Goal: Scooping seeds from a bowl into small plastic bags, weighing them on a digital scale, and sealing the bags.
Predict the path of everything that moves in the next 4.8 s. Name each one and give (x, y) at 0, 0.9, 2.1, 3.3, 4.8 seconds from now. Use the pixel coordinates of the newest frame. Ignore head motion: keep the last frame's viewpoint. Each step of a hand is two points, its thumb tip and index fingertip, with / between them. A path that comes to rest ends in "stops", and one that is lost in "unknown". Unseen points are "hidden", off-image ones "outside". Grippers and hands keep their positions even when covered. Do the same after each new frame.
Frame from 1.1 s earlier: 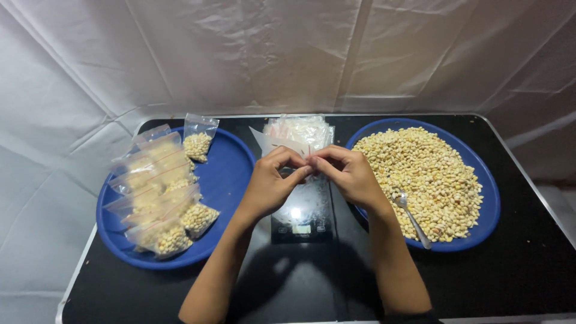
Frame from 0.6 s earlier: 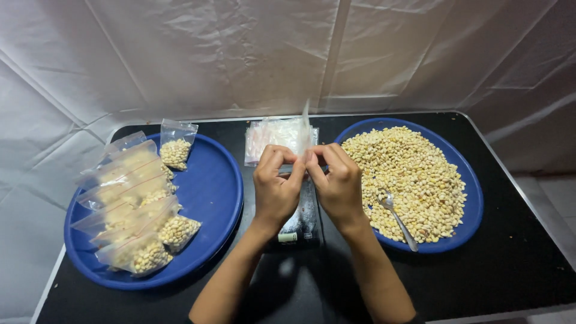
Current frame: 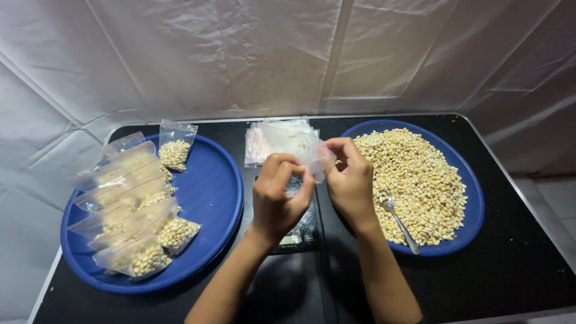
empty clear zip bag: (301, 151) (297, 154) (288, 162) (290, 162) (292, 154)
left hand: (305, 168)/(303, 177) (277, 150)/(275, 147) (280, 155)/(276, 159) (266, 143)/(268, 134) (272, 143)/(259, 136)
right hand: (323, 150)/(324, 148) (324, 153)/(330, 146) (331, 147)/(333, 152) stops

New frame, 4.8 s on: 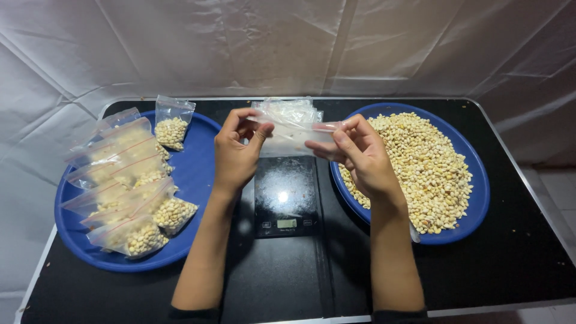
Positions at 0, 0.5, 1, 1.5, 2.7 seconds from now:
empty clear zip bag: (295, 137) (300, 145) (291, 149) (277, 142) (287, 140)
metal spoon: (413, 231) (413, 231) (402, 208) (398, 201) (404, 172)
left hand: (274, 124)/(261, 116) (326, 161)/(315, 128) (309, 158)/(281, 117) (299, 139)/(266, 110) (311, 145)/(284, 120)
right hand: (338, 133)/(337, 133) (314, 145)/(309, 147) (376, 132)/(369, 135) (408, 208)/(411, 213) (405, 174)/(404, 172)

